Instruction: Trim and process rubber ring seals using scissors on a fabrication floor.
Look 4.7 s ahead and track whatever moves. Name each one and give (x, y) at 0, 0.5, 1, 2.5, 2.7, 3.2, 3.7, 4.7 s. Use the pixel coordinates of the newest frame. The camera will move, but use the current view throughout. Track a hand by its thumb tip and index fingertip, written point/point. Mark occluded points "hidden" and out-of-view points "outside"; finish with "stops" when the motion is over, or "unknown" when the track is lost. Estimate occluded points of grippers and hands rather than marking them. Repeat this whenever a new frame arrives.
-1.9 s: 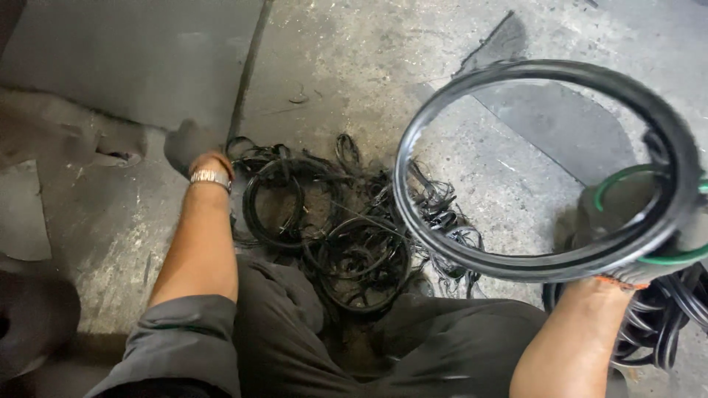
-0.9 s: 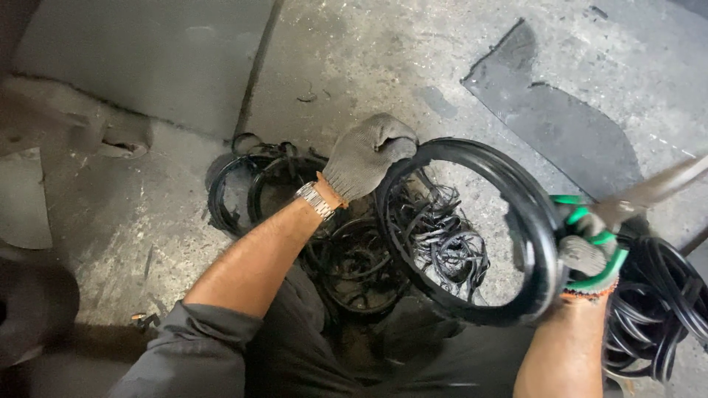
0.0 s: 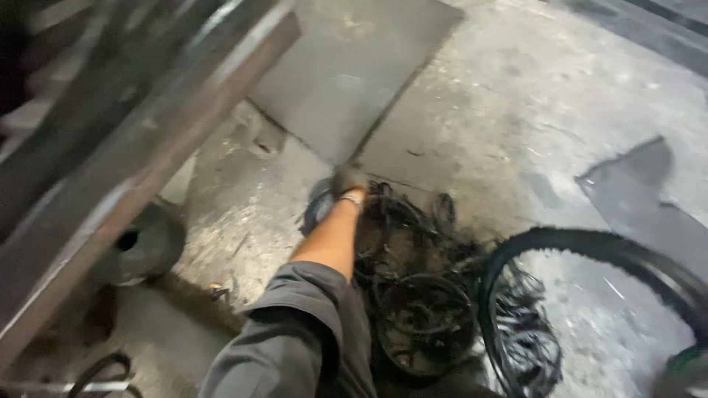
black rubber ring seal: (592, 321) (639, 331) (666, 326) (574, 265) (527, 249) (522, 268) (467, 204) (422, 189)
green-handled scissors: (691, 359) outside outside (679, 264) (614, 250) (586, 270) (562, 271) (480, 263)
left hand: (367, 202)/(363, 197) (415, 198)/(407, 196) (487, 308)/(505, 278) (492, 220)/(471, 212) (518, 273)/(512, 267) (490, 298)/(490, 277) (506, 194)/(466, 141) (418, 155)/(435, 144)
right hand: (556, 314)/(540, 299) outside outside (638, 257)/(637, 260) (564, 252)/(563, 260) (546, 266)/(562, 277) (529, 269)/(555, 272) (472, 292)/(496, 273)

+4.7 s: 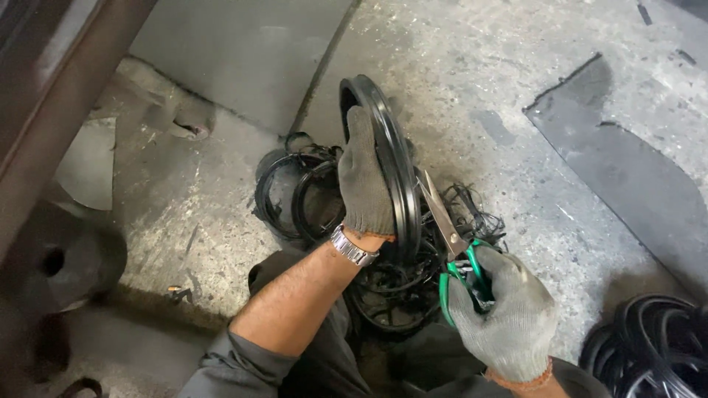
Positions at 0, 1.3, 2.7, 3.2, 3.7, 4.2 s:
black rubber ring seal: (383, 168) (373, 169) (394, 196) (372, 165) (358, 170) (367, 177)
green-handled scissors: (456, 243) (446, 247) (439, 245) (444, 252) (434, 254) (444, 241)
left hand: (371, 129)/(392, 110) (368, 140)/(388, 138) (385, 147)/(406, 150) (357, 137)/(376, 121) (336, 130)/(366, 132) (375, 154)/(383, 138)
right hand: (450, 277)/(474, 252) (438, 282)/(476, 269) (433, 274)/(462, 261) (440, 282)/(466, 271) (431, 284)/(458, 274) (434, 271)/(468, 258)

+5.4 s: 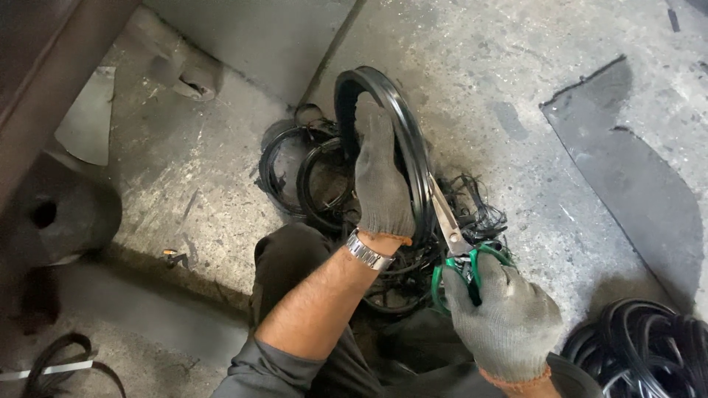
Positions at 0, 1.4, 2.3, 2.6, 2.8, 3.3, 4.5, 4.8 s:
black rubber ring seal: (387, 158) (445, 178) (443, 205) (428, 199) (414, 185) (393, 176) (402, 173) (386, 158)
green-handled scissors: (456, 241) (581, 238) (550, 241) (504, 245) (480, 251) (468, 248) (472, 245) (463, 245)
left hand: (377, 123)/(405, 124) (499, 209)/(486, 200) (434, 146)/(463, 165) (430, 141)/(457, 160) (411, 142)/(435, 139) (385, 134)/(412, 129) (383, 121)/(423, 125) (374, 120)/(405, 123)
right hand: (445, 270)/(481, 273) (590, 257)/(580, 254) (550, 265)/(563, 262) (503, 279)/(508, 268) (482, 290)/(484, 271) (461, 281)/(480, 277) (470, 278)/(493, 264) (460, 280)/(487, 263)

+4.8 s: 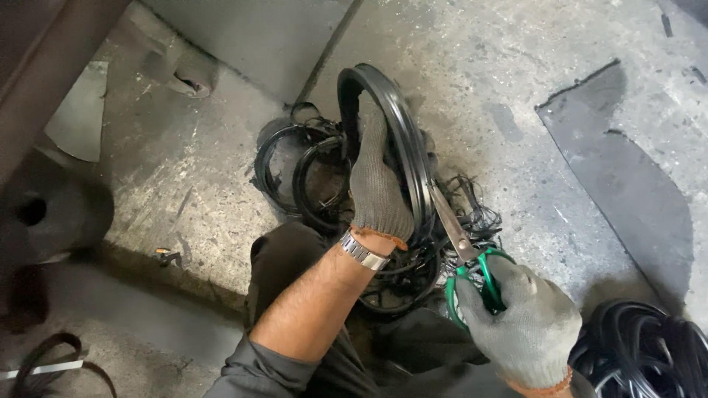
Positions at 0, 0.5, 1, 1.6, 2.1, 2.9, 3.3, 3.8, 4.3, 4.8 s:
black rubber ring seal: (387, 157) (391, 164) (382, 169) (395, 169) (412, 165) (392, 155) (386, 150) (384, 154) (392, 152) (413, 160)
green-handled scissors: (464, 245) (456, 248) (454, 246) (462, 240) (469, 240) (452, 242) (447, 243) (449, 242) (456, 241) (475, 244)
left hand: (376, 118)/(407, 122) (365, 114)/(397, 112) (367, 117)/(397, 119) (399, 149)/(419, 141) (412, 153)/(438, 145) (379, 112)/(410, 119) (372, 106)/(402, 104) (377, 116)/(405, 117) (392, 127)/(420, 124) (434, 167)/(439, 148)
right hand: (460, 281)/(487, 264) (449, 282)/(477, 271) (447, 278)/(480, 268) (453, 273)/(488, 267) (461, 272)/(498, 265) (443, 274)/(480, 263) (438, 273)/(476, 265) (438, 274)/(477, 268) (441, 271)/(481, 270) (461, 277)/(499, 284)

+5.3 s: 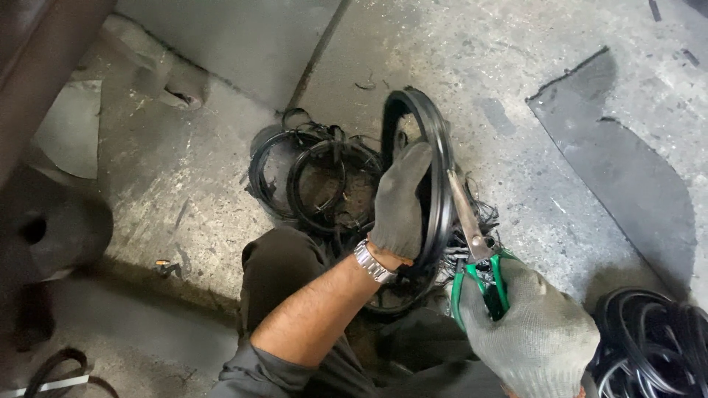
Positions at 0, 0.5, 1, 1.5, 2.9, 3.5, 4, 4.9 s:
black rubber ring seal: (418, 177) (406, 160) (380, 145) (370, 162) (370, 164) (371, 163) (374, 161) (378, 160)
green-handled scissors: (477, 245) (463, 245) (448, 247) (442, 247) (442, 244) (442, 241) (446, 246) (451, 247)
left hand: (435, 160)/(449, 153) (398, 128)/(431, 133) (373, 116)/(402, 109) (352, 107)/(392, 106) (357, 110)/(388, 106) (367, 118)/(395, 110) (361, 112)/(393, 103) (368, 115)/(402, 110)
right hand: (464, 285)/(492, 281) (453, 281)/(483, 272) (440, 281)/(473, 266) (434, 281)/(470, 265) (434, 277)/(469, 275) (432, 271)/(468, 279) (439, 275)/(473, 264) (443, 279)/(473, 263)

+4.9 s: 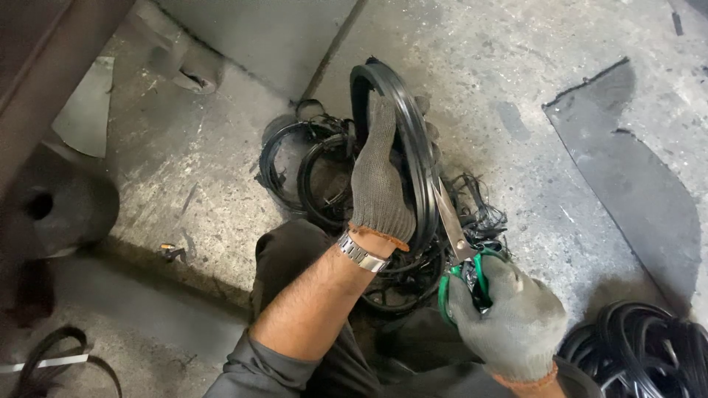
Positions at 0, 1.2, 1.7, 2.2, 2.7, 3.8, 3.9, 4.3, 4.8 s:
black rubber ring seal: (395, 157) (412, 160) (393, 153) (400, 155) (393, 156) (401, 152) (399, 151) (405, 154) (397, 148)
green-handled scissors: (461, 248) (492, 232) (460, 249) (457, 244) (457, 244) (462, 243) stops
left hand: (388, 110)/(422, 107) (424, 135)/(444, 120) (390, 115)/(415, 108) (396, 122)/(420, 114) (397, 127)/(415, 110) (415, 133)/(430, 119) (416, 132)/(432, 119) (425, 134)/(430, 113) (411, 128)/(433, 112)
right hand: (452, 279)/(483, 265) (475, 269)/(493, 264) (451, 281)/(484, 273) (445, 277)/(482, 272) (446, 275)/(481, 270) (449, 268)/(483, 279) (449, 268)/(484, 277) (453, 276)/(487, 268) (453, 274)/(491, 274)

